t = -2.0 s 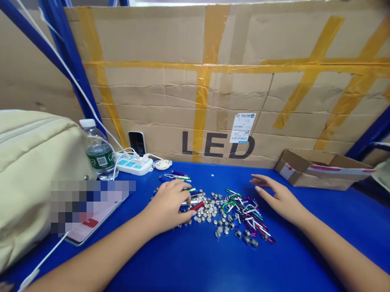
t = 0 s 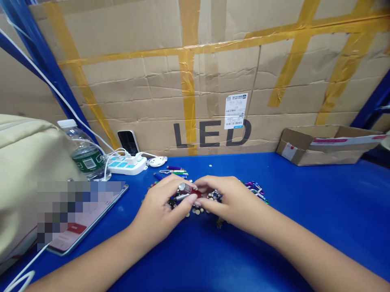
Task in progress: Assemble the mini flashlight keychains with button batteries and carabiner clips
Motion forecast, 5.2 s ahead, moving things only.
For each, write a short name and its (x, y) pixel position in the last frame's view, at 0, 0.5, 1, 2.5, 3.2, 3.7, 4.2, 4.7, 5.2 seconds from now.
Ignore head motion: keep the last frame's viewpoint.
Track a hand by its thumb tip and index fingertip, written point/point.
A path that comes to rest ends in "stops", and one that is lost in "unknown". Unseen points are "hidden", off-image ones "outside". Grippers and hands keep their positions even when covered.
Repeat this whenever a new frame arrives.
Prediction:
silver button battery: hidden hidden hidden hidden hidden (201, 199) (201, 187) (195, 192) (192, 194)
left hand: (191, 191)/(194, 190) (197, 202)/(196, 203) (197, 207)/(194, 208) (195, 203)/(194, 201) (196, 206)/(196, 205) (197, 206)/(197, 205) (196, 205)/(195, 203) (196, 205)/(198, 202) (191, 197)/(196, 194)
right hand: (198, 200)/(190, 191) (209, 215)/(209, 210) (206, 193)/(207, 194) (209, 201)/(206, 199) (205, 201)/(200, 201) (202, 201)/(200, 203) (205, 189)/(202, 189) (199, 194)/(195, 193) (210, 189)/(204, 189)

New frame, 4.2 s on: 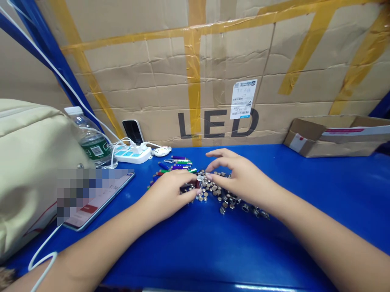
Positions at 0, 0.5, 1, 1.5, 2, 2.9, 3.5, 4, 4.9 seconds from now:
silver button battery: (205, 174) (199, 177) (197, 180) hidden hidden hidden hidden hidden hidden
silver button battery: hidden hidden hidden hidden (206, 192) (200, 180) (199, 179) hidden hidden
left hand: (200, 190)/(200, 189) (200, 190)/(202, 188) (196, 183)/(201, 180) (198, 187)/(201, 184) (198, 188)/(200, 186) (200, 191)/(201, 190) stops
right hand: (209, 175)/(207, 176) (203, 179)/(199, 178) (215, 174)/(209, 175) (210, 194)/(206, 194) (211, 194)/(208, 194) (204, 182)/(202, 180) (214, 187)/(210, 187) (218, 190)/(214, 193) (210, 178)/(205, 178)

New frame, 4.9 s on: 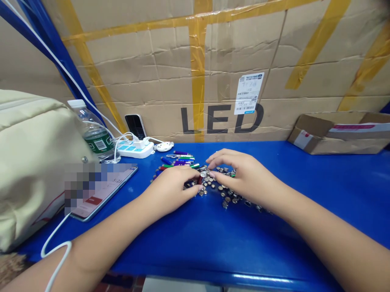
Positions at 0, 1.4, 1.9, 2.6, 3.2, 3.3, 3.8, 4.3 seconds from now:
red mini flashlight body: (200, 178) (201, 179) (201, 180) (203, 179) (204, 175) stops
silver flashlight end cap: hidden hidden (224, 172) (208, 171) (213, 172) (212, 171) (215, 170) (216, 172)
left hand: (202, 185)/(202, 183) (203, 186)/(201, 186) (204, 187)/(202, 186) (204, 188)/(201, 190) (204, 179)/(205, 180) (202, 178)/(204, 176) (204, 177)/(205, 173) (204, 179)/(207, 174)
right hand: (214, 172)/(209, 172) (224, 172)/(223, 175) (227, 172)/(225, 175) (211, 170)/(208, 173) (216, 171)/(218, 178) (215, 171)/(220, 179) (214, 163)/(221, 179) (215, 159)/(222, 182)

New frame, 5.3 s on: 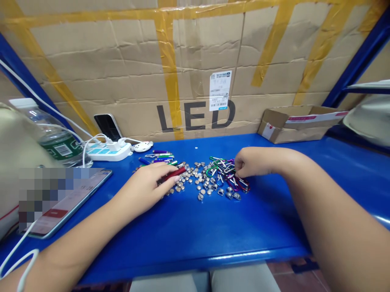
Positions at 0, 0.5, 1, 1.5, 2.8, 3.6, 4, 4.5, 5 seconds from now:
red mini flashlight body: (175, 173) (176, 174) (177, 173) (168, 167) (166, 174) (172, 177) (170, 165) (186, 142) (185, 140)
red carabiner clip: (235, 171) (235, 172) (244, 169) (197, 171) (181, 168) (184, 166) (184, 159) (191, 142) (189, 139)
silver flashlight end cap: (186, 169) (186, 170) (188, 170) (177, 159) (178, 165) (181, 171) (179, 159) hidden hidden
left hand: (179, 177)/(181, 173) (179, 178)/(181, 173) (179, 178)/(181, 174) (176, 171)/(173, 179) (179, 175)/(172, 185) (182, 179)/(178, 190) (180, 165)/(178, 170) (183, 140)/(180, 133) (170, 161)/(168, 161)
right hand: (241, 176)/(243, 178) (242, 175)/(246, 177) (248, 176)/(252, 178) (205, 175)/(204, 176) (190, 180)/(191, 177) (189, 172)/(193, 171) (190, 165)/(193, 167) (213, 148)/(211, 147) (203, 163)/(200, 161)

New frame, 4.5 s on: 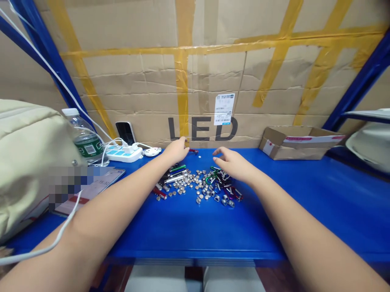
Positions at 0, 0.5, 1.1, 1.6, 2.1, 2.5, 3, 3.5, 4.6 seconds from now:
green mini flashlight body: (178, 168) (178, 165) (181, 156) (182, 167) (184, 168) (182, 176) (187, 196) (193, 184) (189, 178)
left hand: (189, 149)/(187, 143) (176, 166)/(175, 166) (187, 163)/(185, 158) (186, 172)/(193, 160) (192, 174)/(187, 169) (194, 181)/(181, 176) (195, 214)/(205, 189) (201, 197)/(199, 195) (197, 187)/(194, 187)
right hand: (214, 158)/(213, 157) (205, 171)/(203, 169) (198, 181)/(194, 181) (197, 182)/(198, 181) (198, 182)/(197, 181) (199, 183)/(197, 181) (199, 183)/(199, 182) (198, 169)/(197, 170) (196, 174)/(192, 170)

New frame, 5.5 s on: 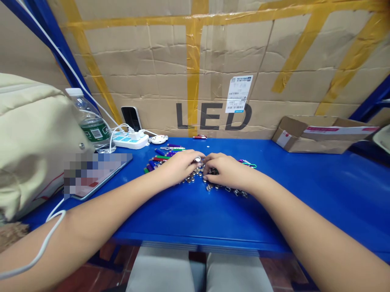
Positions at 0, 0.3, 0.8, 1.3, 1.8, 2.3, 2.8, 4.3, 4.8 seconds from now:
silver button battery: hidden (205, 174) (204, 158) (200, 155) hidden hidden hidden hidden hidden
left hand: (199, 163)/(206, 160) (200, 164)/(205, 158) (202, 168)/(200, 169) (203, 167)/(195, 171) (201, 167)/(193, 170) (201, 167)/(193, 170) (200, 166)/(192, 170) (202, 166)/(195, 169) (200, 166)/(197, 169)
right hand: (209, 176)/(205, 179) (212, 176)/(205, 179) (207, 159)/(205, 159) (207, 168)/(204, 167) (210, 179)/(204, 181) (205, 176)/(202, 179) (204, 175)/(202, 175) (208, 173)/(204, 173) (208, 178)/(205, 178)

